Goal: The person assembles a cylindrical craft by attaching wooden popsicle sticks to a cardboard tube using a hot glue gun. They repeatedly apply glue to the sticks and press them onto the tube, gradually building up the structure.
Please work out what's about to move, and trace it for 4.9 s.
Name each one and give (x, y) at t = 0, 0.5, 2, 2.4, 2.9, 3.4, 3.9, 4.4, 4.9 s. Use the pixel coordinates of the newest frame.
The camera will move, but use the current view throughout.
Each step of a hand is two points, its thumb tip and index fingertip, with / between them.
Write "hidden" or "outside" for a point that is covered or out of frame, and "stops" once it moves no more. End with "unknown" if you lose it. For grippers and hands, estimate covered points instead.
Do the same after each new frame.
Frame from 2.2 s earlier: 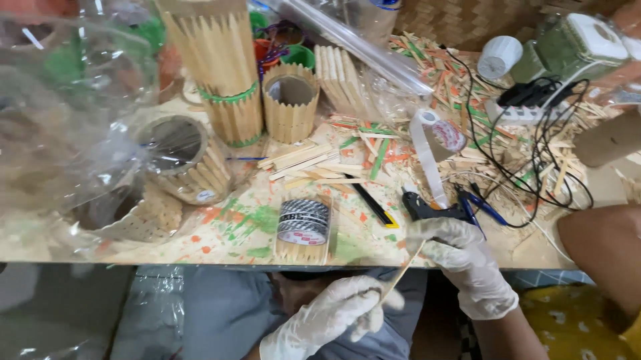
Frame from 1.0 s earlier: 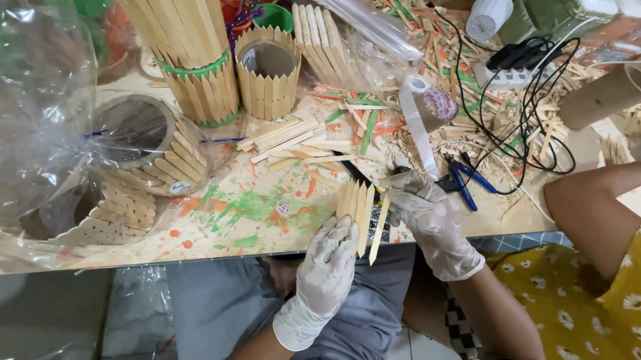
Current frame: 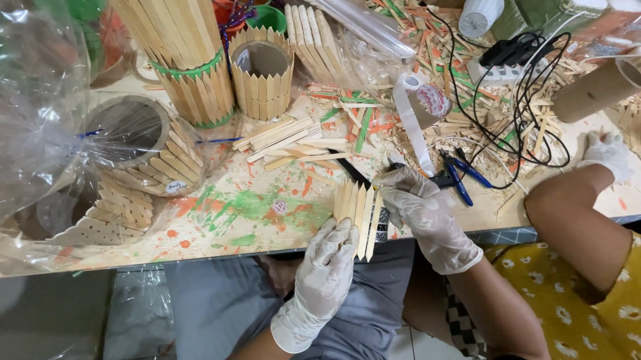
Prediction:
tube covered with pointed popsicle sticks: (359, 218) (358, 221) (354, 219) (354, 218) (353, 214) (349, 216) (344, 216) (331, 217) (309, 217)
pale pointed popsicle stick: (374, 226) (371, 228) (365, 222) (365, 220) (365, 215) (352, 217) (339, 215) (307, 205) hidden
pale pointed popsicle stick: (324, 157) (324, 157) (324, 157) (324, 157) (324, 157) (324, 157) (326, 156) (368, 195) (427, 251)
left hand: (352, 249)/(355, 242) (350, 253)/(356, 238) (346, 247)/(350, 232) (347, 249)/(352, 233) (346, 248)/(352, 225) (345, 250)/(341, 222) (342, 252)/(336, 220) (332, 254)/(319, 224) (406, 280)/(399, 251)
right hand: (384, 193)/(378, 187) (382, 195)/(377, 188) (370, 241)/(369, 192) (370, 239)/(364, 199) (375, 231)/(369, 192) (361, 161)/(356, 153) (346, 159)/(345, 156) (356, 156)/(351, 152) (425, 265)/(426, 268)

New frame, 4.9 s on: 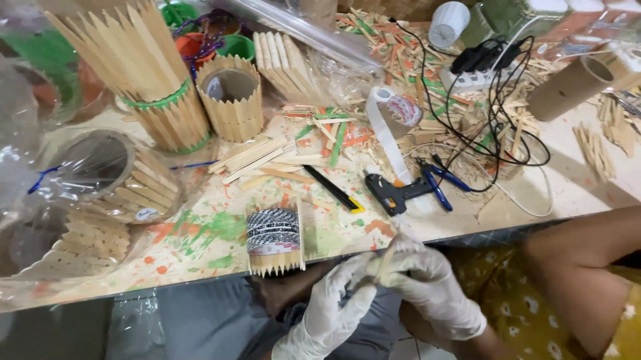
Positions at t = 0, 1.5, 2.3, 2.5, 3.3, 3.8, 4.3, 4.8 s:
tube covered with pointed popsicle sticks: (275, 236) (275, 236) (275, 236) (275, 236) (275, 236) (275, 236) (275, 236) (310, 230)
pale pointed popsicle stick: (386, 262) (380, 182) (384, 184) (386, 184) (373, 245) (357, 273) (299, 321) (304, 273)
black hot glue gun: (391, 193) (415, 199) (418, 196) (421, 194) (394, 193) (384, 193) stops
left hand: (370, 293)/(362, 263) (374, 215)/(375, 209) (374, 217)/(378, 219) (376, 217)/(379, 221) (359, 282)/(367, 280) (341, 306)/(353, 303) (279, 324)/(267, 301) (276, 257)/(268, 234)
right hand: (383, 277)/(383, 280) (414, 209)/(414, 201) (417, 206)/(416, 199) (418, 201)/(425, 199) (412, 209)/(403, 175) (409, 262)/(407, 241) (358, 281)/(349, 278) (358, 238)/(355, 225)

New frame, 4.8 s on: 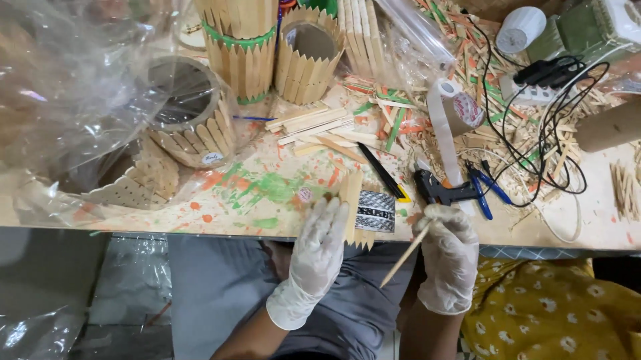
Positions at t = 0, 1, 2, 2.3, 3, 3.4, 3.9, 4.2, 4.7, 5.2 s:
tube covered with pointed popsicle sticks: (365, 211) (385, 229) (384, 232) (384, 231) (383, 229) (382, 229) (381, 227) (379, 223) (382, 211) (376, 213)
pale pointed popsicle stick: (406, 255) (398, 242) (401, 245) (400, 242) (400, 241) (401, 235) (400, 232) (398, 224) (398, 207) (379, 201)
left hand: (339, 231)/(343, 208) (372, 256)/(386, 239) (376, 260)/(390, 245) (376, 259)/(390, 245) (375, 261)/(393, 245) (384, 265)/(401, 257) (379, 263)/(399, 255) (379, 258)/(399, 245) (377, 247)/(399, 224) (369, 245)/(382, 218)
right hand: (435, 229)/(436, 216) (422, 218)/(424, 204) (419, 218)/(421, 210) (418, 217)/(422, 210) (417, 216)/(422, 209) (418, 214)/(423, 206) (412, 212)/(418, 206) (407, 201)/(414, 188) (548, 261)/(558, 244) (463, 206)/(452, 178)

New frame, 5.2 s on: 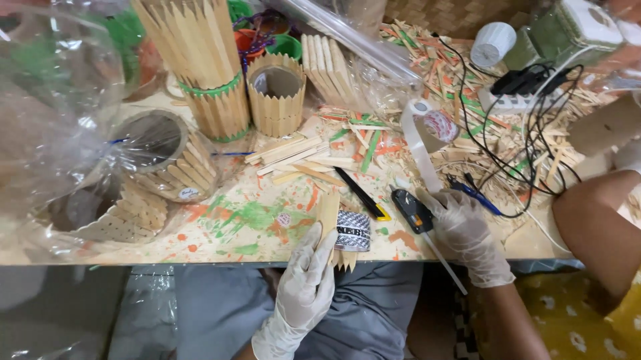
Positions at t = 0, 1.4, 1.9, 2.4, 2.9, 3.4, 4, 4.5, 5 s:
tan pointed popsicle stick: (319, 175) (319, 175) (368, 170) (418, 165) (425, 168) (422, 169) (415, 169) (413, 173) (382, 161)
black hot glue gun: (413, 210) (450, 201) (447, 207) (448, 204) (437, 205) (439, 203) (451, 200) (445, 201) (412, 212)
left hand: (328, 262)/(332, 235) (314, 175)/(312, 168) (348, 148)/(348, 144) (407, 178)/(406, 176) (419, 183)/(415, 181) (414, 183)/(412, 180) (401, 183)/(403, 180) (414, 180)/(413, 183) (372, 175)/(371, 177)
right hand: (435, 217)/(419, 190) (446, 216)/(454, 194) (451, 217)/(456, 192) (464, 213)/(471, 192) (445, 224)/(450, 208) (447, 225)/(452, 212) (452, 203)/(458, 188) (448, 201)/(458, 186) (415, 213)/(419, 191)

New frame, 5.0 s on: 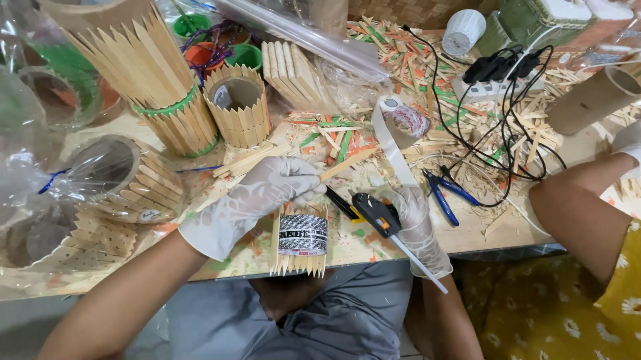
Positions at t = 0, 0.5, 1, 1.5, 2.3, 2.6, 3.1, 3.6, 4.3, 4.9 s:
tube covered with pointed popsicle sticks: (301, 238) (301, 238) (301, 238) (301, 238) (315, 232) (319, 233) stops
tan pointed popsicle stick: (349, 163) (332, 174) (346, 215) (348, 226) (298, 242) (301, 240) (300, 241) (299, 243) (299, 243) (295, 238)
black hot glue gun: (378, 214) (366, 216) (353, 201) stops
left hand: (319, 182)/(319, 184) (299, 196)/(304, 191) (304, 231)/(313, 219) (232, 236)/(233, 202) (277, 262)/(267, 236) (281, 266)/(274, 236) (285, 267)/(279, 241) (285, 269)/(282, 241) (285, 269)/(283, 243) (283, 270)/(279, 239)
right hand: (378, 215)/(379, 193) (381, 217)/(357, 193) (393, 218)/(391, 196) (370, 215)/(367, 210) (301, 205)/(294, 193) (302, 202)/(297, 191) (299, 204)/(294, 192) (299, 205)/(294, 195) (298, 204)/(294, 194) (299, 207)/(296, 179)

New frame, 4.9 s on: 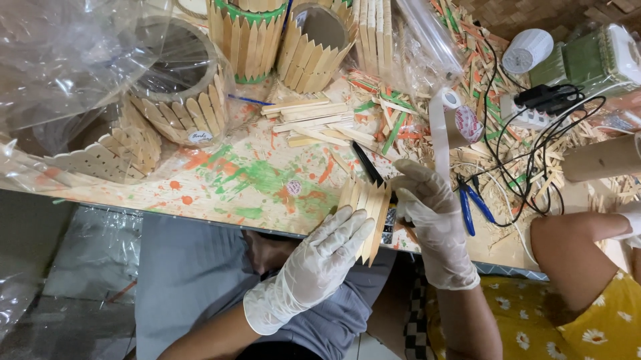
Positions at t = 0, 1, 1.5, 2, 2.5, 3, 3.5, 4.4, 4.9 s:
tube covered with pointed popsicle sticks: (367, 221) (364, 219) (362, 217) (363, 219) (361, 216) (359, 215) (364, 213) (326, 211) (326, 211)
black hot glue gun: (417, 199) (417, 199) (417, 199) (417, 199) (417, 199) (417, 199) (400, 201) (420, 205) (479, 200)
left hand: (353, 253)/(369, 223) (353, 252)/(368, 227) (352, 249)/(366, 223) (353, 252)/(369, 227) (351, 253)/(368, 222) (347, 252)/(366, 221) (349, 254)/(360, 216) (286, 173)/(304, 147) (318, 123)/(307, 126)
right hand: (397, 196)/(401, 165) (379, 232)/(376, 223) (385, 228)/(372, 205) (387, 234)/(377, 212) (391, 234)/(382, 201) (386, 232)/(380, 200) (410, 220)/(412, 185) (418, 232)/(440, 191) (470, 210)/(494, 197)

